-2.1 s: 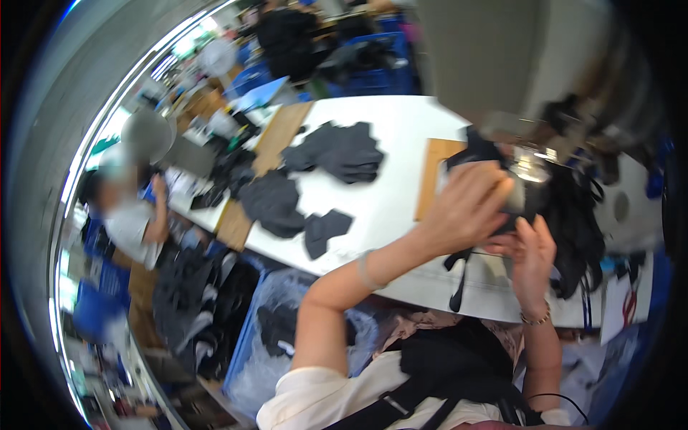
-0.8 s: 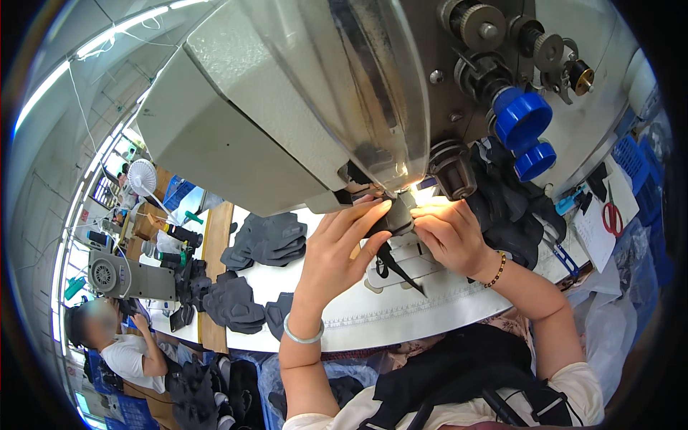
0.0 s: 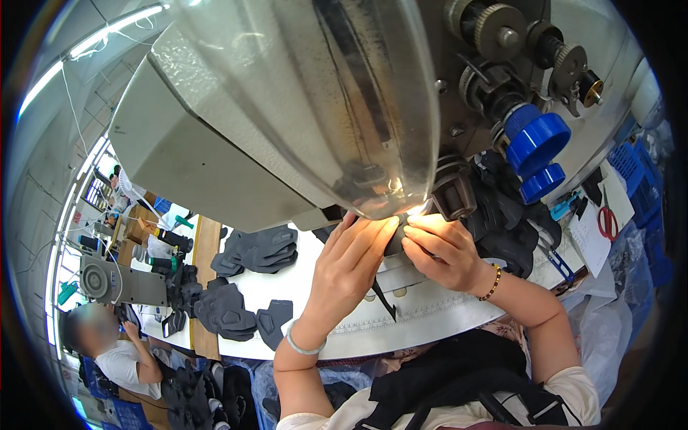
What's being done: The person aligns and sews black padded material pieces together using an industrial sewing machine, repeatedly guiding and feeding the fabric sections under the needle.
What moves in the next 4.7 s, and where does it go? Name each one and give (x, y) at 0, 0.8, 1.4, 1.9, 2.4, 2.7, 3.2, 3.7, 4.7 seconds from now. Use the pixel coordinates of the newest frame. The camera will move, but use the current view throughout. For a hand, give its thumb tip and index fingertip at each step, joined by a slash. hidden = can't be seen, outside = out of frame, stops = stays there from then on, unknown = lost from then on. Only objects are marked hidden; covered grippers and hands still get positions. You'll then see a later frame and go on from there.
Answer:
black padded shoe upper: (394, 236) (388, 236) (384, 235) (384, 234) (384, 232) (384, 233) (382, 234) (377, 228) (374, 236)
left hand: (381, 248)/(391, 226) (373, 248)/(379, 220) (369, 249)/(380, 217) (370, 246)/(382, 219) (367, 246)/(381, 219) (366, 244)/(379, 218) (366, 243)/(380, 218) (360, 235)/(374, 212) (351, 255)/(374, 218)
right hand: (409, 251)/(403, 244) (404, 251)/(397, 239) (402, 248)/(392, 238) (401, 247)/(392, 236) (403, 247)/(392, 237) (403, 247)/(393, 235) (401, 247)/(392, 235) (398, 245)/(388, 232) (399, 245)/(389, 230)

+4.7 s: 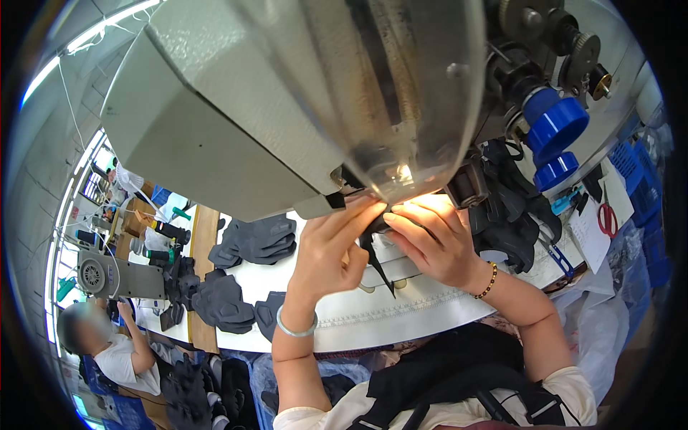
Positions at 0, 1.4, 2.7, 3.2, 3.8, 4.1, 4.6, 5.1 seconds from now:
black padded shoe upper: (376, 226) (396, 236) (397, 253) (394, 247) (403, 255) (401, 258) (402, 254) (402, 252)
left hand: (353, 245)/(377, 207) (375, 252)/(392, 220) (391, 253)/(400, 229) (379, 250)/(374, 210) (370, 262)/(386, 225) (369, 274)/(383, 231) (361, 258)/(396, 240) (363, 259)/(396, 243)
right hand: (401, 235)/(393, 220) (416, 226)/(407, 214) (410, 238)/(398, 230) (407, 231)/(405, 229) (411, 235)/(404, 230) (410, 255)/(401, 245) (416, 252)/(404, 241) (415, 256)/(434, 242)

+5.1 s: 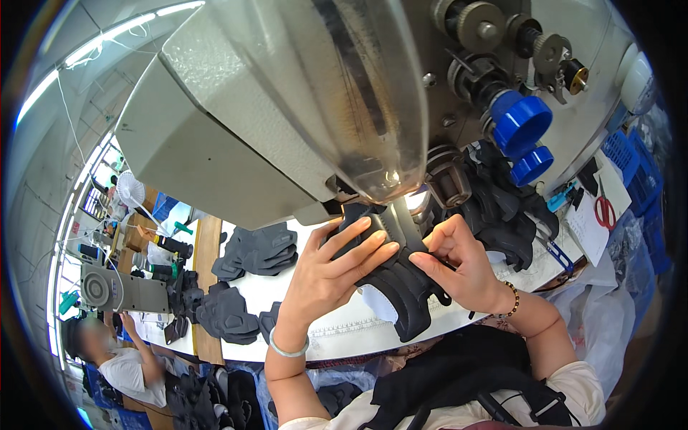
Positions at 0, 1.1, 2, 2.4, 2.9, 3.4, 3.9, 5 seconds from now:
black padded shoe upper: (400, 256) (396, 245) (404, 234) (395, 240) (391, 240) (384, 237) (386, 234) (400, 228)
left hand: (362, 264)/(393, 247) (348, 248)/(383, 221) (352, 237)/(379, 211) (340, 240)/(378, 212) (341, 245)/(378, 218) (336, 243)/(375, 213) (352, 237)/(376, 208) (368, 254)/(390, 212)
right hand: (413, 259)/(430, 244) (407, 230)/(432, 223) (439, 142)/(442, 173) (435, 265)/(420, 235) (413, 254)/(399, 235) (410, 246)/(395, 224) (409, 242)/(396, 220) (435, 232)/(414, 221)

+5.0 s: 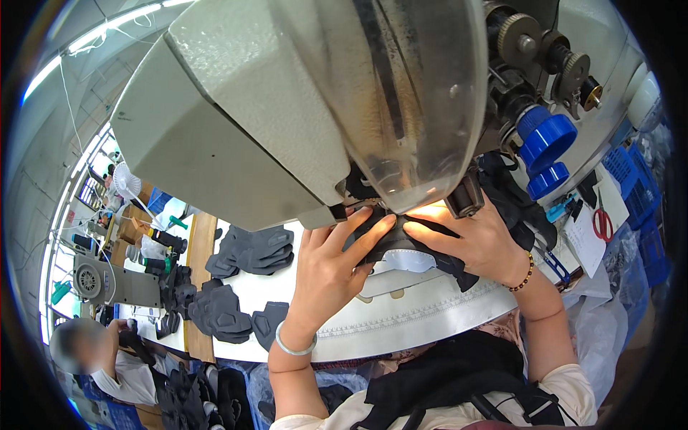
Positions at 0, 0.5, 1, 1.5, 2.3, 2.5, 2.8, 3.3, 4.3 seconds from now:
black padded shoe upper: (400, 234) (404, 233) (397, 230) (399, 234) (400, 220) (399, 224) (403, 225) (399, 232) (401, 232)
left hand: (366, 259)/(391, 218) (366, 259)/(391, 220) (348, 246)/(369, 212) (350, 257)/(386, 228) (353, 247)/(377, 215) (358, 244)/(372, 214) (361, 243)/(369, 215) (339, 268)/(367, 217) (366, 262)/(386, 225)
right hand: (435, 240)/(415, 228) (438, 235)/(416, 226) (435, 244)/(413, 234) (432, 247)/(410, 238) (429, 230)/(407, 221) (437, 229)/(416, 220) (441, 218)/(424, 214) (440, 219)/(420, 216) (444, 210)/(422, 202)

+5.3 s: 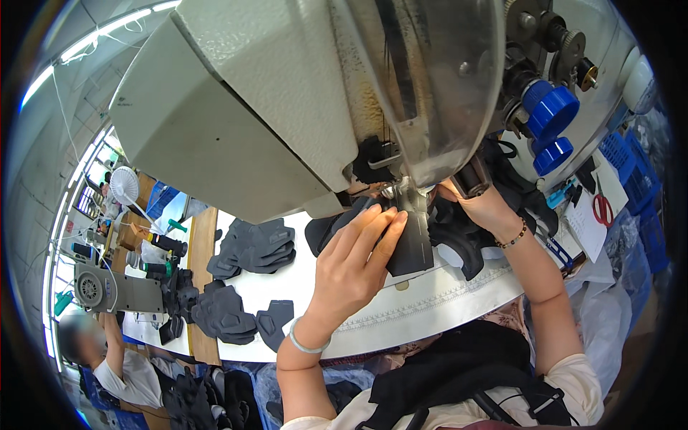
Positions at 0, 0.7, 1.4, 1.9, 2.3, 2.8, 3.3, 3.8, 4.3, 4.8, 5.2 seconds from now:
black padded shoe upper: (409, 220) (411, 221) (402, 218) (403, 215) (411, 215) (413, 219) (418, 217) (425, 218) (423, 219) (428, 211) (426, 209)
left hand: (373, 250)/(403, 215) (390, 246)/(412, 214) (400, 236)/(406, 215) (398, 238)/(405, 212) (397, 247)/(406, 212) (395, 243)/(406, 212) (400, 234)/(402, 212) (400, 227)/(395, 214) (390, 226)/(385, 221) (386, 224)/(385, 211) (382, 225)/(392, 209)
right hand: (431, 162)/(429, 180) (434, 161)/(423, 179) (431, 162)/(422, 176) (428, 168)/(420, 180) (424, 165)/(424, 175) (425, 161)/(431, 178) (431, 168)/(436, 181) (433, 180)/(433, 190) (435, 188)/(426, 203) (439, 182)/(434, 167) (444, 177)/(434, 178)

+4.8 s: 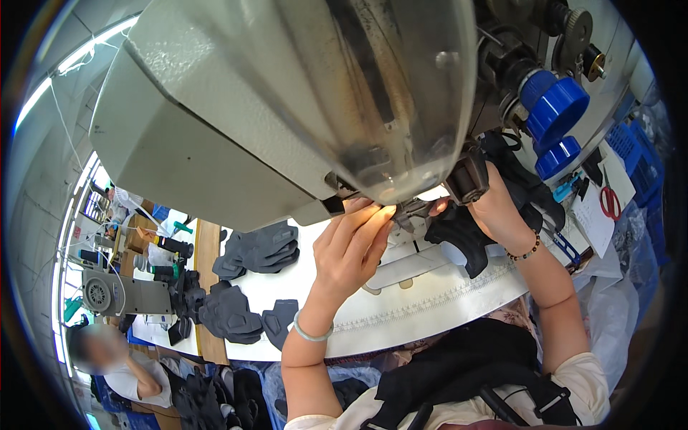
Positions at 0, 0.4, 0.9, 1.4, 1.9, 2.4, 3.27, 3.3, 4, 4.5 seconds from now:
black padded shoe upper: (430, 210) (429, 207) (430, 206) (432, 210) (433, 210) (434, 213) (437, 206) (437, 208) (474, 203) (496, 234)
left hand: (387, 224)/(385, 211) (383, 225)/(392, 208) (382, 224)/(391, 209) (384, 225)/(391, 211) (380, 222)/(388, 211) (383, 221)/(389, 209) (390, 219)/(379, 206) (390, 219)/(379, 206) (375, 240)/(370, 226) (476, 264)/(473, 240)
right hand: (441, 178)/(436, 162) (447, 174)/(436, 175) (450, 174)/(439, 170) (454, 177)/(441, 181) (451, 182)/(437, 183) (450, 180)/(438, 184) (447, 161)/(439, 173) (447, 161)/(440, 173) (466, 150)/(472, 162) (509, 293)/(509, 286)

